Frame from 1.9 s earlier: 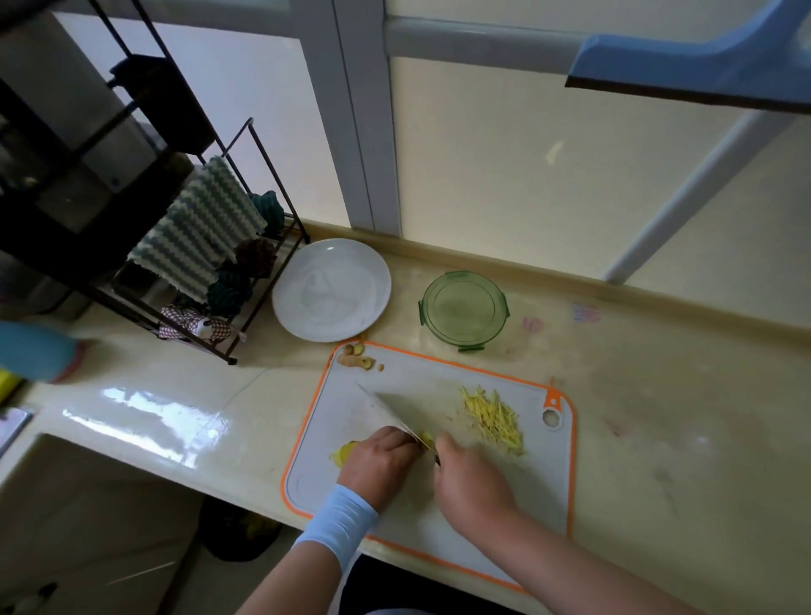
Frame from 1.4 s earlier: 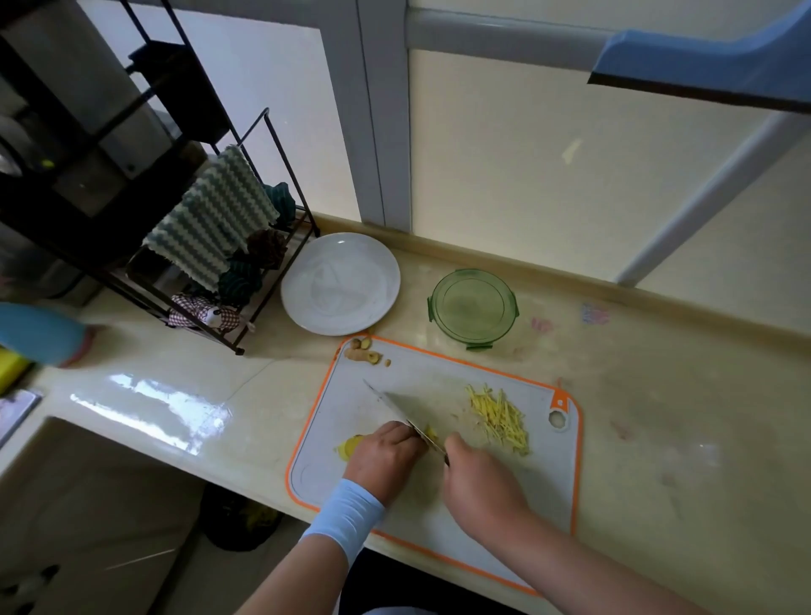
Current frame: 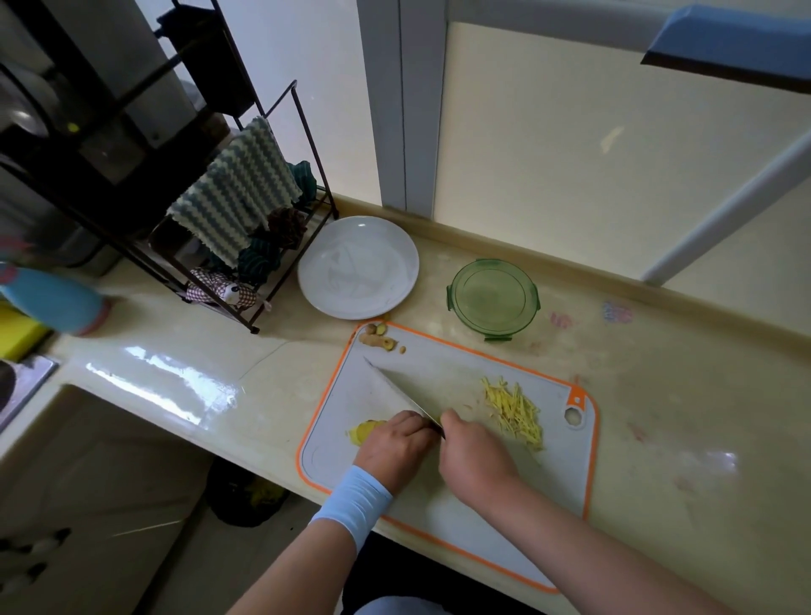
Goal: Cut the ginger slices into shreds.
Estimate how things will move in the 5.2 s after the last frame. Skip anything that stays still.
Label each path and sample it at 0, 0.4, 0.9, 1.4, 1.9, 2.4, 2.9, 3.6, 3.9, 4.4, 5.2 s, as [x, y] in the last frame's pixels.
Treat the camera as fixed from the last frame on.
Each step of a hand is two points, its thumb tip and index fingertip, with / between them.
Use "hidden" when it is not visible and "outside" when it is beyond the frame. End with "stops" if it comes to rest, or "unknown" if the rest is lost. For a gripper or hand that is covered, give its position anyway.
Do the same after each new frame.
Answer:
steel kitchen knife: [405, 397] [422, 414] [421, 411] [422, 411] [420, 408] [410, 401] [411, 404] [424, 415] [406, 397] [407, 399] [412, 406]
right hand: [452, 436]/[449, 435] [466, 456]/[464, 456] [465, 457]/[466, 458] [467, 456]/[468, 459] [461, 449]/[463, 452] [455, 441]/[451, 439] [457, 443]/[455, 442] [472, 459]/[472, 464] [453, 437]/[452, 438] [453, 440]/[448, 437] [462, 450]/[456, 447]

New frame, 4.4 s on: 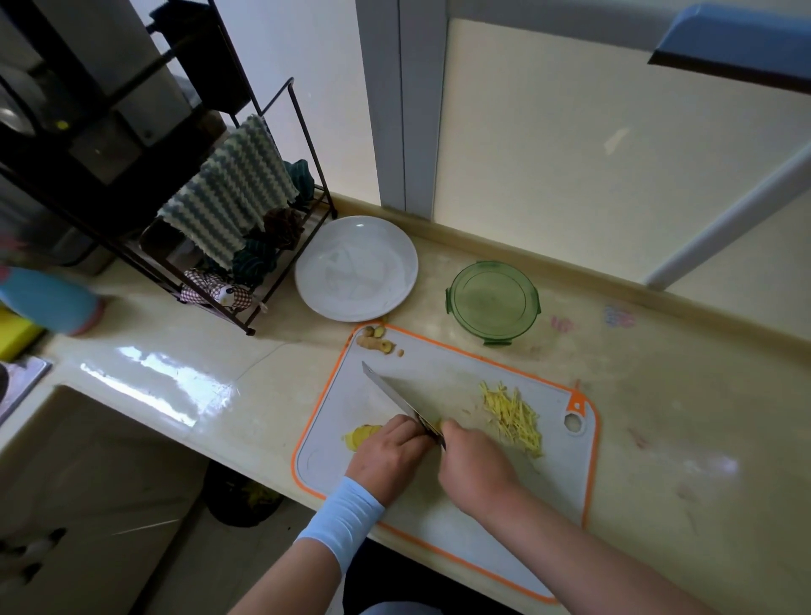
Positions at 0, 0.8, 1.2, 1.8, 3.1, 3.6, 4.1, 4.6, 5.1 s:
steel kitchen knife: [404, 404] [410, 412] [416, 420] [402, 410] [386, 397] [404, 418] [403, 414] [390, 404] [384, 402]
left hand: [426, 442]/[436, 440] [418, 440]/[436, 437] [418, 443]/[433, 437] [420, 446]/[432, 441] [414, 442]/[420, 445] [413, 439]/[427, 435] [413, 438]/[429, 436] [414, 445]/[425, 440] [413, 445]/[423, 442]
right hand: [451, 446]/[445, 443] [459, 456]/[454, 454] [469, 468]/[461, 469] [453, 453]/[447, 451] [440, 441]/[431, 433] [456, 460]/[448, 458] [455, 460]/[448, 458] [440, 447]/[434, 444] [433, 440]/[429, 440]

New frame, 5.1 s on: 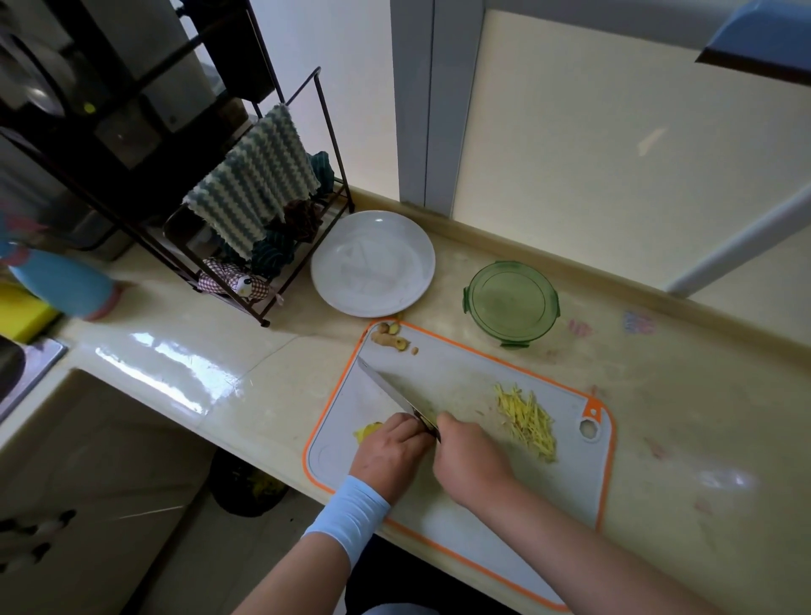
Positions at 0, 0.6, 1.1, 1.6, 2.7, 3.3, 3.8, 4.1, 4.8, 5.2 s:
steel kitchen knife: [398, 399] [395, 397] [412, 410] [410, 408] [408, 408] [396, 403] [392, 400] [400, 408] [399, 408] [407, 416]
right hand: [447, 440]/[443, 439] [445, 437]/[438, 433] [468, 456]/[464, 456] [465, 457]/[461, 457] [456, 455]/[451, 453] [444, 445]/[439, 443] [444, 444]/[436, 437] [459, 456]/[448, 452] [451, 453]/[443, 449] [461, 465]/[448, 457]

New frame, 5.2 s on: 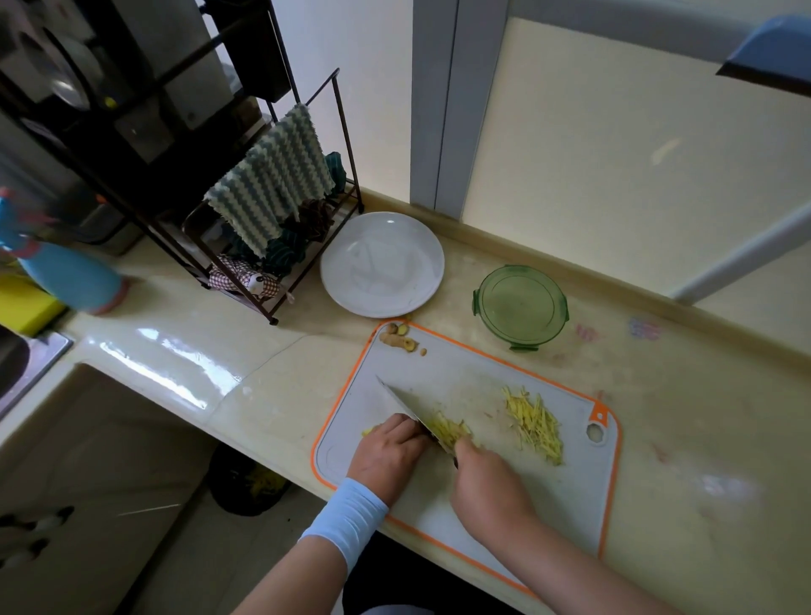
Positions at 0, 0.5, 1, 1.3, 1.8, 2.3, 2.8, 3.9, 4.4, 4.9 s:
steel kitchen knife: [417, 417] [415, 417] [408, 410] [413, 415] [398, 406] [415, 420] [416, 418] [411, 416] [408, 410] [408, 409]
right hand: [471, 467]/[458, 459] [466, 463]/[456, 454] [458, 455]/[452, 448] [465, 460]/[458, 456] [451, 447]/[441, 437] [475, 470]/[462, 465] [469, 466]/[456, 459] [463, 462]/[456, 459] [454, 456]/[452, 455] [451, 455]/[448, 453]

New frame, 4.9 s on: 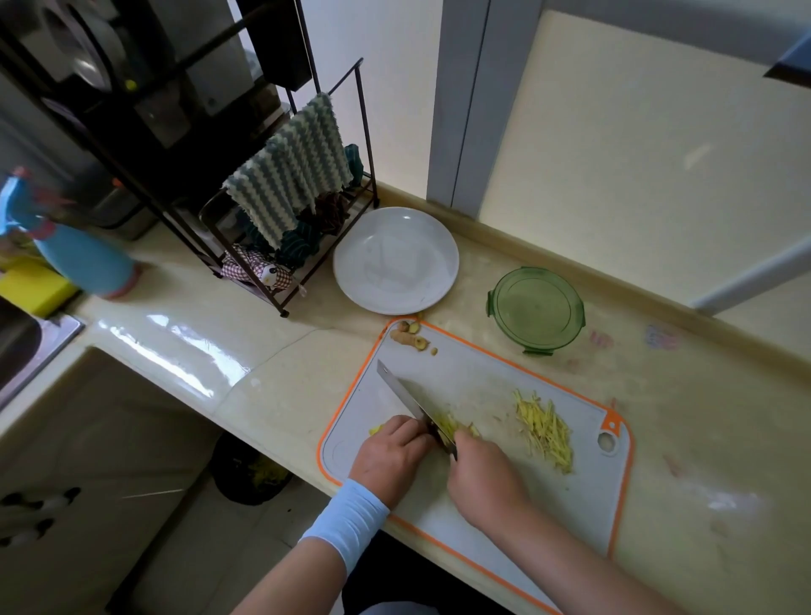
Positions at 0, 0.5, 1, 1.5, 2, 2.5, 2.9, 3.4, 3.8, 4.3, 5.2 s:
steel kitchen knife: [417, 408] [402, 398] [422, 420] [418, 417] [416, 413] [407, 406] [413, 419] [408, 415] [406, 413] [399, 406] [394, 400]
right hand: [459, 457]/[457, 456] [451, 438]/[444, 435] [479, 472]/[467, 467] [469, 467]/[462, 465] [463, 464]/[456, 461] [455, 455]/[449, 450] [472, 470]/[458, 464] [466, 465]/[456, 460] [461, 462]/[450, 454] [455, 456]/[443, 449] [446, 448]/[436, 441]

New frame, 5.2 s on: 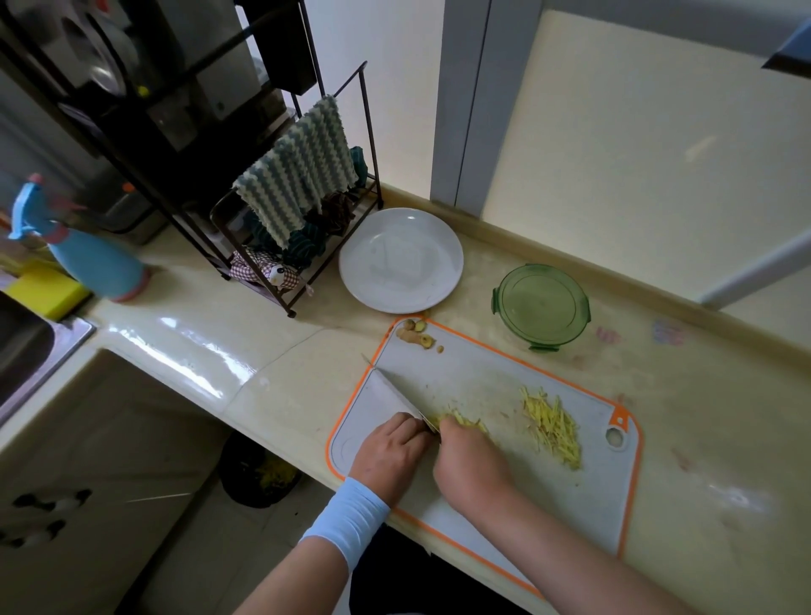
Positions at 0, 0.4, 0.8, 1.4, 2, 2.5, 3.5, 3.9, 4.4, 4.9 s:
steel kitchen knife: [402, 397] [403, 399] [417, 413] [400, 397] [401, 402] [409, 405] [418, 418] [406, 408] [410, 412] [413, 416]
right hand: [454, 444]/[444, 437] [452, 447]/[445, 443] [462, 462]/[458, 460] [448, 443]/[442, 436] [452, 450]/[444, 442] [450, 451]/[449, 448] [471, 466]/[466, 465] [458, 452]/[451, 449] [460, 457]/[455, 455] [465, 464]/[459, 463]

